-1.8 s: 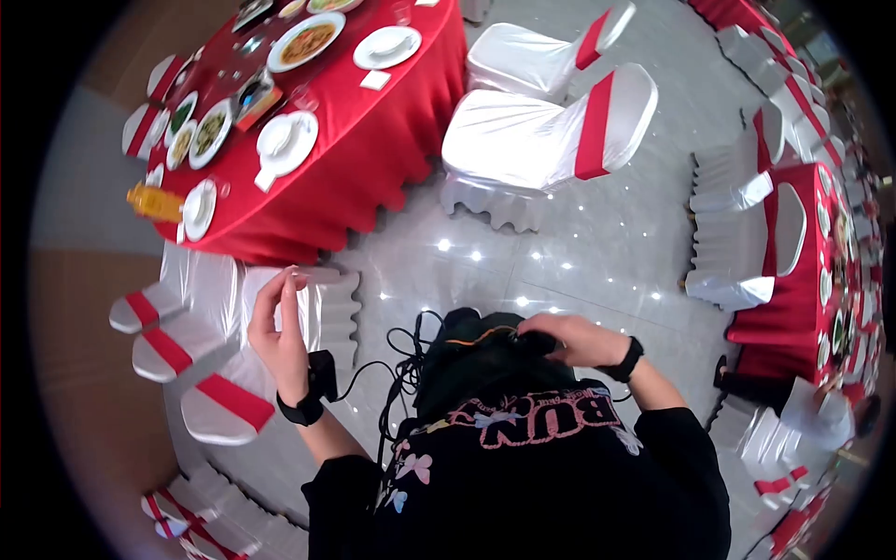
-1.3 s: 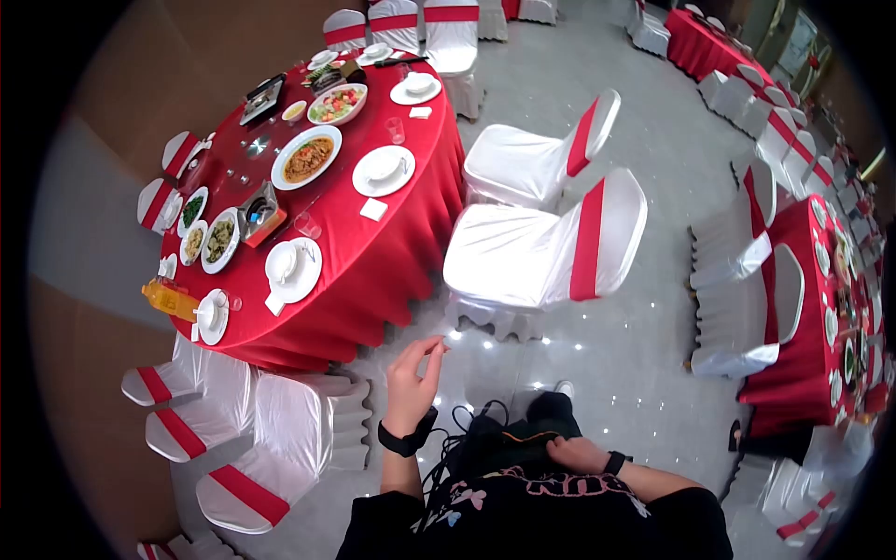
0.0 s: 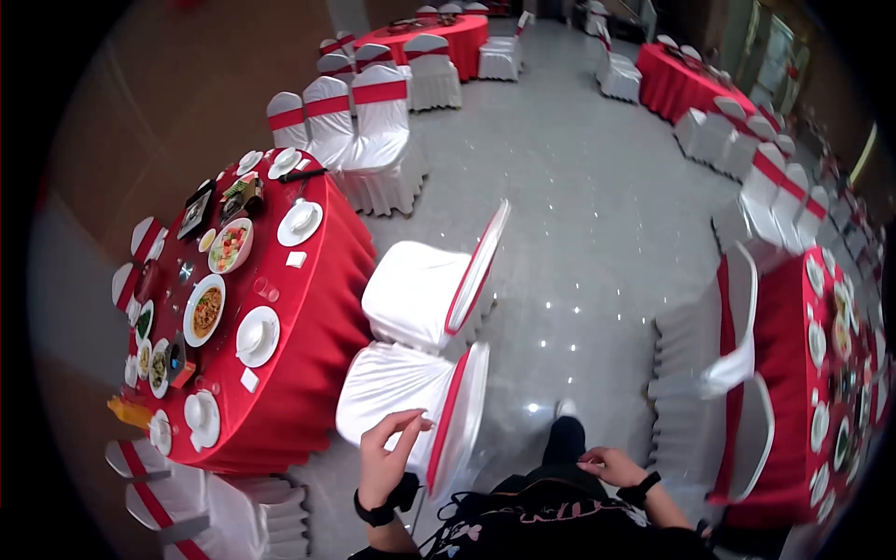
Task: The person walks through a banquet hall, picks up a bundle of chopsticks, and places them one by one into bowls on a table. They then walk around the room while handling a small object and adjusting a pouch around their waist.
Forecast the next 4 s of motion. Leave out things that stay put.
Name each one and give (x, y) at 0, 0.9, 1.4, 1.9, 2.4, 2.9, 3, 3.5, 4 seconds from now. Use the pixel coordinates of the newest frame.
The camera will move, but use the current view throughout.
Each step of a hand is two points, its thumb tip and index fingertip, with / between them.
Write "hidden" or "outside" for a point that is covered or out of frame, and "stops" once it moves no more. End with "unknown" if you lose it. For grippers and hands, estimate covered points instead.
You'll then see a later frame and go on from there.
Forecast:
left hand: (417, 423)/(421, 414) (449, 119)/(445, 118) (475, 135)/(473, 142) (452, 161)/(451, 168) (344, 177)/(346, 183) (324, 182)/(322, 188) (340, 177)/(339, 182) (284, 214)/(286, 221) (281, 238)/(284, 244)
right hand: (581, 467)/(585, 462) (545, 97)/(543, 98) (482, 76)/(482, 80) (425, 88)/(425, 92) (321, 94)/(323, 100) (238, 137)/(240, 140) (235, 154)/(238, 156) (216, 227)/(220, 228) (219, 266)/(217, 277)

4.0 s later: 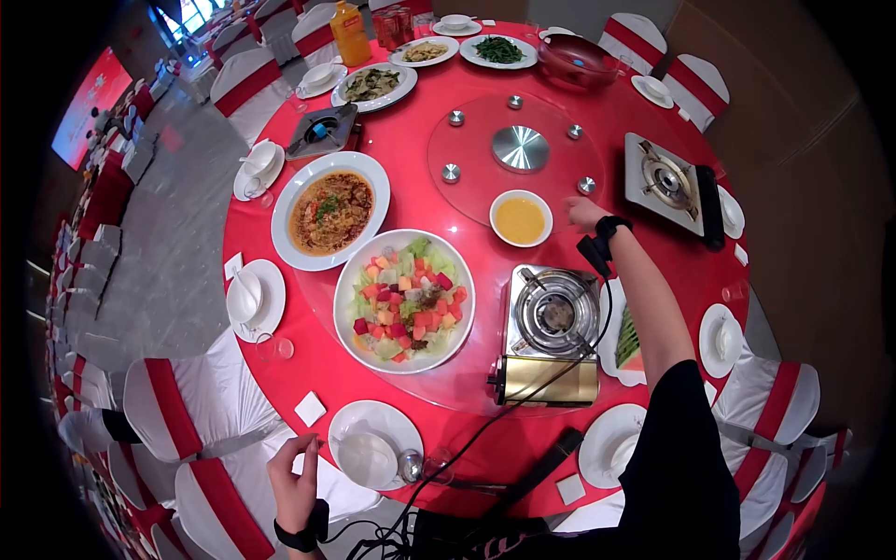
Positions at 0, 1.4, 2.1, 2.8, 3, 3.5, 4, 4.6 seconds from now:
small white bowl of yellow sauce: (521, 218) (484, 243) (487, 246) (487, 246) (487, 246) (487, 246) (487, 246) hidden
left hand: (313, 445)/(315, 439) (325, 455)/(325, 450) (284, 541)/(283, 532) outside outside outside outside unknown
right hand: (571, 217)/(560, 205) (525, 239)/(504, 233) (610, 304)/(592, 292) outside outside outside outside outside

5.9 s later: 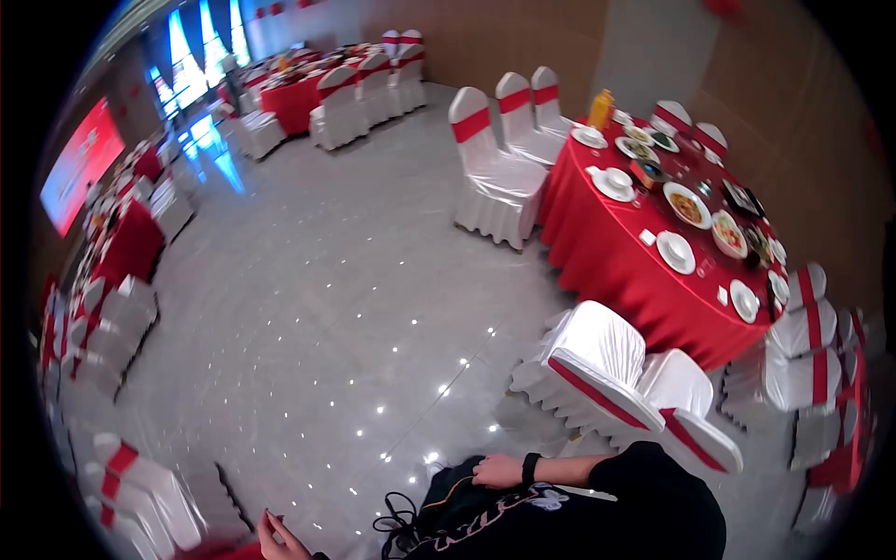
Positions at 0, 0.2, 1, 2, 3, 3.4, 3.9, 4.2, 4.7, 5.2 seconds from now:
left hand: (273, 518)/(269, 516) (259, 361)/(257, 356) (299, 161)/(298, 163) (385, 64)/(385, 64) (439, 47)/(439, 47) (419, 53)/(419, 53) (427, 48)/(426, 49) (433, 50)/(433, 51) (493, 46)/(493, 47) (463, 57)/(465, 58)
right hand: (489, 487)/(480, 484) (455, 438)/(449, 434) (410, 205)/(409, 208) (429, 109)/(430, 110) (461, 83)/(463, 84) (461, 82)/(462, 83) (463, 81)/(463, 82) (468, 82)/(468, 82) (460, 83)/(462, 84) (423, 95)/(422, 97)

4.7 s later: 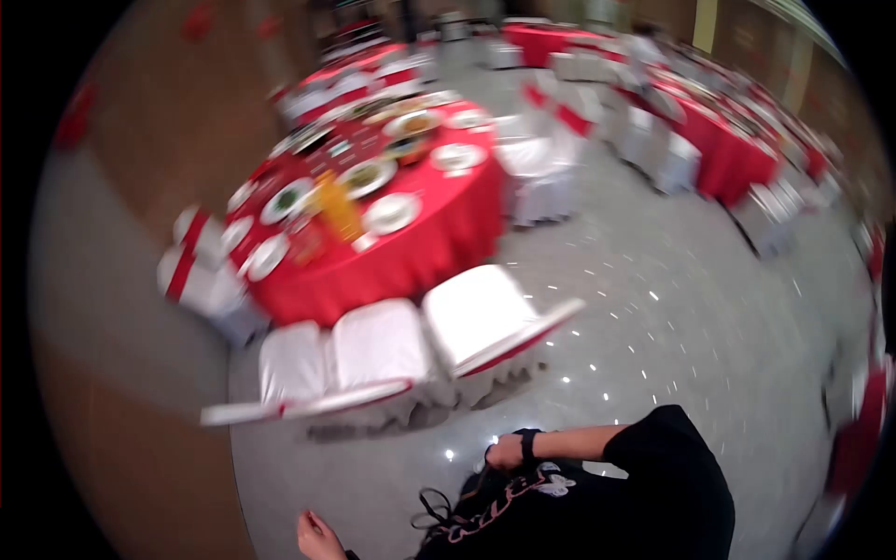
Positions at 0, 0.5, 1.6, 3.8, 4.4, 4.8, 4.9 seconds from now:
left hand: (310, 512)/(308, 513) (587, 328)/(585, 322) (659, 131)/(657, 131) (554, 45)/(552, 45) (503, 44)/(502, 43) (513, 46)/(513, 46) (510, 47)/(510, 47)
right hand: (504, 469)/(502, 464) (618, 445)/(620, 443) (729, 190)/(727, 196) (580, 59)/(581, 62) (517, 46)/(518, 48) (453, 56)/(450, 57) (441, 65)/(437, 65)

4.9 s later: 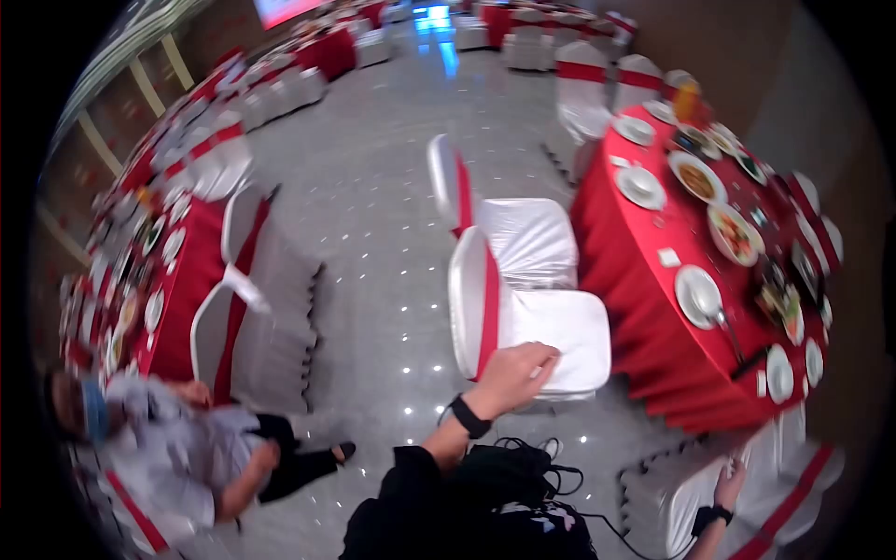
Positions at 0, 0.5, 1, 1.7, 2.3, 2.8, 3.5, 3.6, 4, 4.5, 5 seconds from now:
bundle of black chopsticks: (750, 363) (750, 363) (750, 363) (795, 313) (764, 306) (747, 301) (760, 295) (766, 295) (770, 326) (768, 340) (784, 357)
left hand: (553, 363)/(554, 357) (606, 366)/(602, 364) (704, 389)/(699, 387) (745, 322)/(740, 317) (757, 345)/(755, 314) (756, 342)/(743, 321) (748, 321)/(736, 313) (751, 317)/(739, 312) (746, 332)/(740, 315) (743, 334)/(735, 323) (763, 347)/(760, 334)
right hand: (725, 469)/(735, 459) (761, 381)/(762, 364) (751, 357)/(749, 350) (783, 331)/(784, 330) (752, 309)/(751, 315) (737, 304)/(737, 316) (749, 295)/(743, 298) (757, 295)/(750, 298) (763, 313)/(756, 316) (764, 318)/(758, 324) (780, 335)/(775, 339)

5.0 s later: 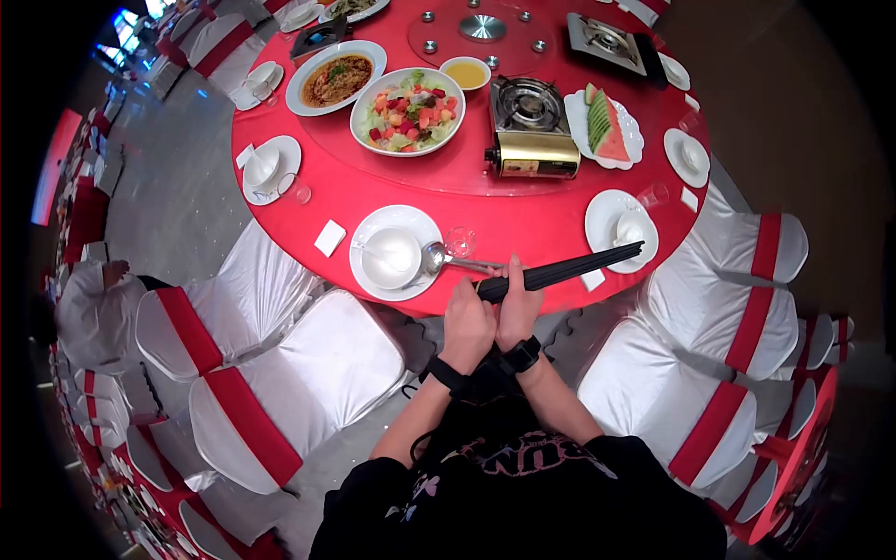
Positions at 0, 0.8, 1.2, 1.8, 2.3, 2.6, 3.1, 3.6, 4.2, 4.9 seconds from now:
bundle of black chopsticks: (560, 270) (606, 231) (603, 218) (602, 218) (630, 205) (628, 210) (629, 218) (634, 222) (634, 228) (614, 225)
yellow rubber band: hidden (560, 261) (593, 263) (588, 255) (564, 238) (551, 241) (551, 240) (551, 239) (544, 239) (542, 253)
left hand: (484, 304)/(471, 282) (560, 281)/(551, 256) (594, 295)/(583, 248) (587, 287)/(574, 251) (564, 250)/(560, 230) (551, 254)/(551, 236) (544, 262)/(548, 236) (562, 258)/(545, 236) (548, 257)/(539, 234) (540, 260)/(556, 245)
right hand: (517, 258)/(508, 273) (586, 219)/(585, 233) (595, 206)/(592, 214) (594, 202)/(597, 214) (601, 190)/(601, 204) (594, 193)/(591, 215) (600, 198)/(596, 217) (613, 197)/(607, 215) (608, 202)/(600, 220) (601, 207)/(605, 224)

